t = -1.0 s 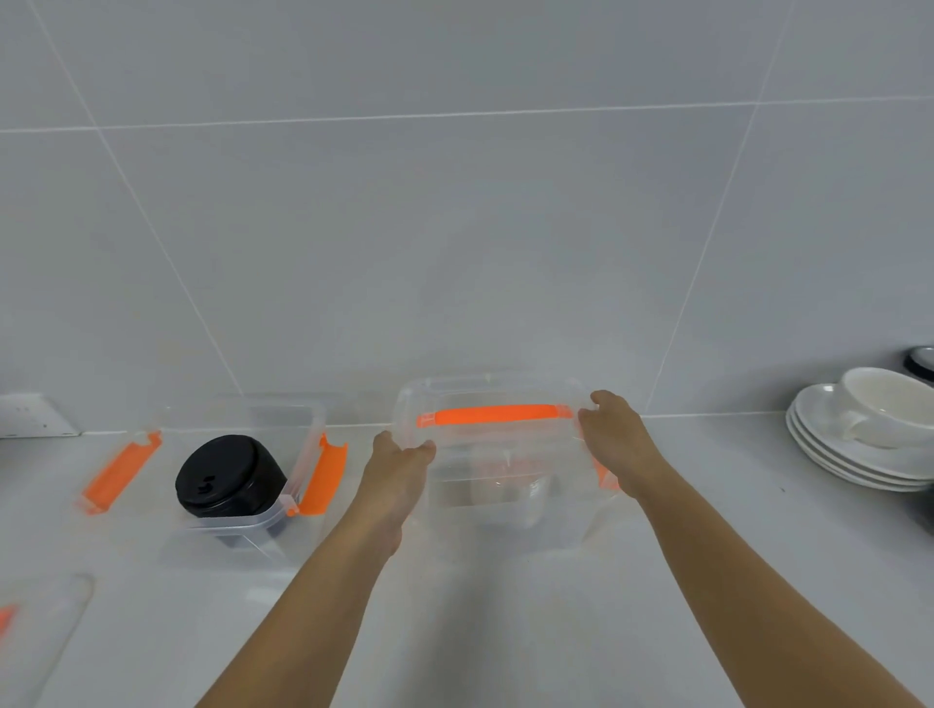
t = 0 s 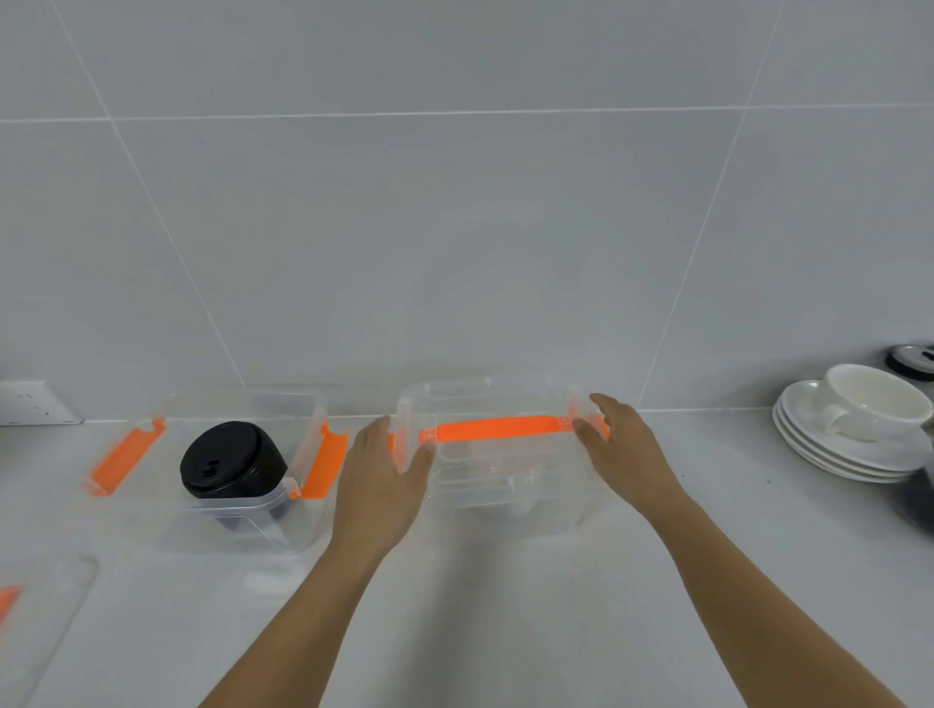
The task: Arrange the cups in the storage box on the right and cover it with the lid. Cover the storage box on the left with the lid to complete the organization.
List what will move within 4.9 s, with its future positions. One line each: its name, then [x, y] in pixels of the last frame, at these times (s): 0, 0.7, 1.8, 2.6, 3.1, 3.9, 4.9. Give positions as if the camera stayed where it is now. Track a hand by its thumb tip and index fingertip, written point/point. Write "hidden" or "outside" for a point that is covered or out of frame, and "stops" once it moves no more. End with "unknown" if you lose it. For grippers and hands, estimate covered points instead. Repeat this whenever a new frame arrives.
clear lid with orange handle: [32, 619] [32, 619] [32, 619] [32, 619] [32, 619] [32, 619] [13, 646]
left hand: [427, 433]/[403, 419] [441, 434]/[404, 399] [407, 440]/[405, 454] [387, 464]/[365, 437] [109, 554]/[96, 455] outside outside
right hand: [577, 415]/[590, 391] [558, 412]/[578, 387] [593, 420]/[599, 439] [569, 417]/[594, 404] [286, 513]/[337, 406] outside outside

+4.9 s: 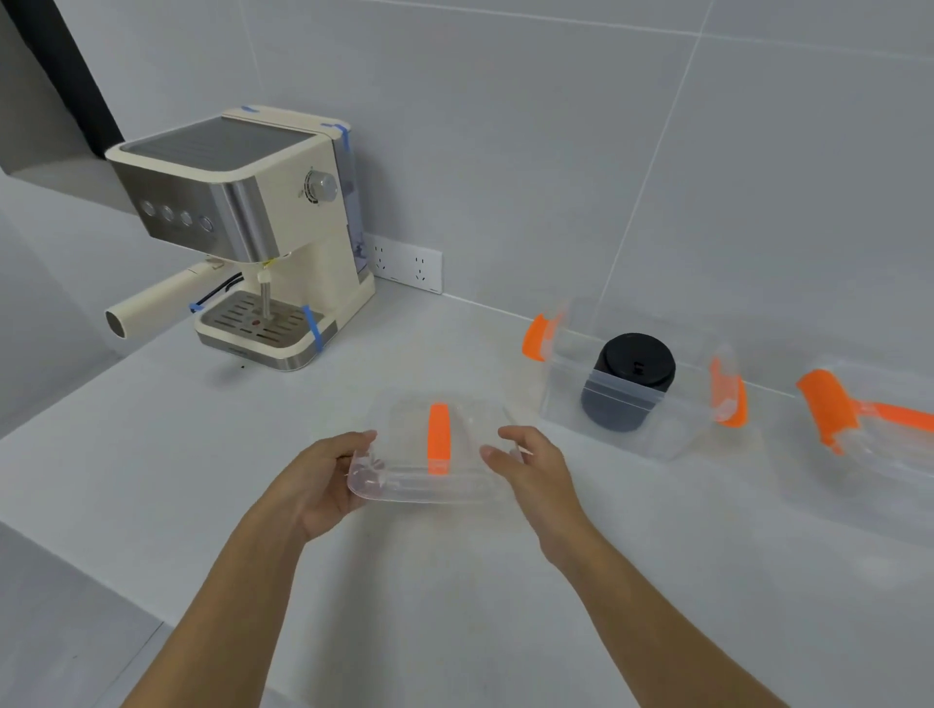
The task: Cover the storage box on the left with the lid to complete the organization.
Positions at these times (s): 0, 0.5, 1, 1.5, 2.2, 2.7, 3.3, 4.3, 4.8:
clear lid with orange handle: [438, 447] [487, 318] [604, 320] [645, 359] [628, 343] stops
left hand: [379, 441]/[376, 447] [458, 390]/[443, 387] [526, 375]/[545, 385] [567, 320]/[581, 329] [572, 313]/[576, 320] [561, 324]/[561, 331] [560, 328]/[573, 300] [560, 323]/[542, 328] [561, 315]/[552, 326]
right hand: [482, 445]/[491, 427] [590, 348]/[609, 321] [713, 349]/[751, 310] [754, 367]/[781, 349] [711, 338]/[726, 339] [695, 357]/[701, 345] [697, 368]/[722, 351] [723, 372]/[724, 377] [716, 378]/[720, 375]

